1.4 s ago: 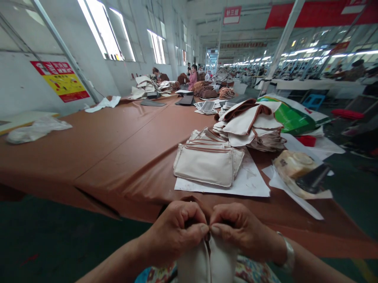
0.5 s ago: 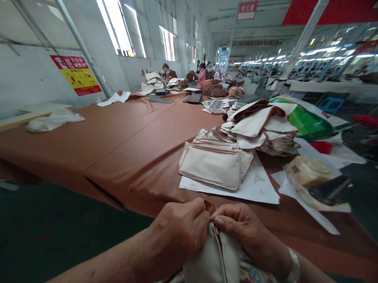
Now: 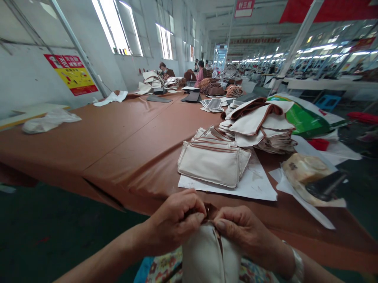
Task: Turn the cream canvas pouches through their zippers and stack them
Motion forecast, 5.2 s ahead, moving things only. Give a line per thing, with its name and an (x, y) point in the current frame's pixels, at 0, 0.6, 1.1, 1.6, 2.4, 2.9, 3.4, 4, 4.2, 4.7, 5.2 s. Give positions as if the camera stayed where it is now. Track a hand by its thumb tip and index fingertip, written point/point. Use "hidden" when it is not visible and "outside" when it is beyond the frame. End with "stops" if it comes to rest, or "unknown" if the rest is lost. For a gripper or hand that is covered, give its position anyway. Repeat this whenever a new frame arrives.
cream canvas pouch with brown trim: (211, 255) (212, 264) (217, 267) (220, 256) (213, 202) (267, 99) (263, 107) stops
cream canvas pouch with brown trim: (209, 164) (209, 164) (209, 164) (209, 164) (209, 164) (209, 164) (209, 164) (205, 165) (204, 165) (204, 194) (101, 237)
left hand: (201, 218)/(205, 225) (211, 229)/(209, 231) (225, 241)/(206, 249) (220, 229)/(203, 242) (151, 181)/(169, 183) (169, 198)/(173, 205) (197, 189)/(199, 191) (230, 153)/(228, 150) (231, 152)/(228, 149) (205, 176)/(204, 177) (84, 206)/(99, 203)
right hand: (216, 224)/(221, 240) (220, 236)/(221, 247) (221, 239)/(231, 249) (223, 231)/(230, 246) (232, 186)/(220, 179) (260, 127)/(256, 128) (230, 157)/(232, 156) (234, 154)/(234, 152) (234, 150)/(234, 148) (227, 153)/(227, 150) (218, 157)/(219, 153)

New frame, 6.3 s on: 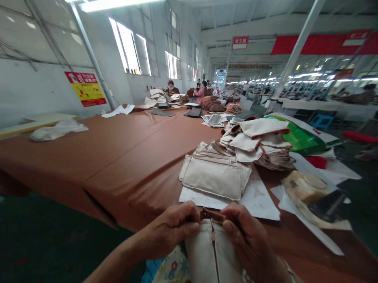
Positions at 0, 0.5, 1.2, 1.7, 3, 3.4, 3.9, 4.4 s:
cream canvas pouch with brown trim: (213, 253) (212, 247) (219, 249) (219, 251) (230, 256) (237, 266) (236, 277) (203, 278)
left hand: (201, 226)/(197, 230) (215, 232)/(213, 225) (224, 249)/(212, 245) (216, 237)/(217, 242) (228, 241)/(220, 255) (232, 251)/(220, 262) (228, 251)/(212, 257) unknown
right hand: (225, 225)/(222, 221) (220, 228)/(218, 232) (220, 212)/(225, 230) (223, 221)/(228, 233) (235, 226)/(232, 243) (238, 253)/(246, 268) (242, 260)/(245, 271) (225, 262)/(231, 252)

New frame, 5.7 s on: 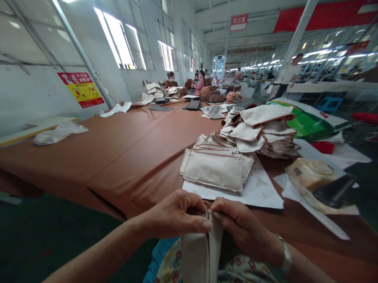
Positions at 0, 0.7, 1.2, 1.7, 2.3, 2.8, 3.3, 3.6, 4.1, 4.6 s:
cream canvas pouch with brown trim: (201, 252) (217, 261) (220, 255) (222, 256) (222, 258) (222, 263) (224, 268) (226, 269) (223, 260) (225, 263)
left hand: (212, 229)/(204, 225) (210, 230)/(208, 237) (214, 225)/(211, 225) (208, 224)/(209, 231) (206, 222)/(210, 225) (210, 228)/(210, 237) (210, 228)/(211, 237) (213, 235)/(212, 241) (214, 207)/(210, 224) (217, 232)/(214, 246)
right hand: (214, 217)/(214, 225) (215, 233)/(219, 230) (219, 221)/(221, 229) (218, 221)/(218, 227) (222, 228)/(220, 233) (219, 232)/(219, 239) (224, 240)/(224, 247) (223, 240)/(224, 247) (225, 236)/(228, 249) (223, 232)/(225, 237)

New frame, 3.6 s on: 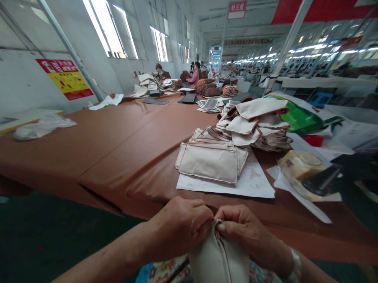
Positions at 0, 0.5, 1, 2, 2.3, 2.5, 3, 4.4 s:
cream canvas pouch with brown trim: (220, 256) (217, 248) (219, 251) (215, 269) (217, 266) (216, 260) (217, 250) (219, 253)
left hand: (207, 225)/(207, 231) (209, 198)/(205, 215) (211, 222)/(208, 236) (220, 242)/(212, 247) (220, 236)/(213, 245) (220, 227)/(208, 238) (223, 225)/(210, 229) (211, 234)/(211, 238)
right hand: (217, 229)/(218, 236) (219, 225)/(222, 238) (218, 222)/(220, 226) (235, 237)/(225, 238) (220, 240)/(227, 252) (221, 234)/(231, 244) (222, 216)/(225, 226) (223, 228)/(227, 240)

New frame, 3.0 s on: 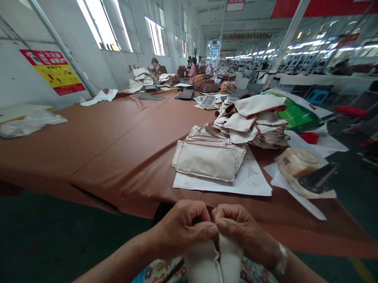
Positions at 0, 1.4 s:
left hand: (221, 231)/(207, 236) (208, 241)/(208, 244)
right hand: (220, 221)/(223, 231) (221, 234)/(224, 246)

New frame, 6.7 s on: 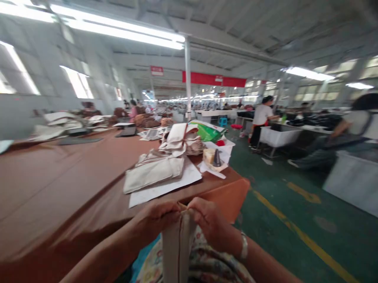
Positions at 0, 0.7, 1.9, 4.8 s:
cream canvas pouch with brown trim: (177, 245) (168, 232) (168, 198) hidden
left hand: (188, 219)/(182, 228) (168, 214)/(170, 222) (171, 184)/(171, 192) unknown
right hand: (192, 212)/(189, 221) (177, 203)/(178, 215) (179, 191)/(174, 192) unknown

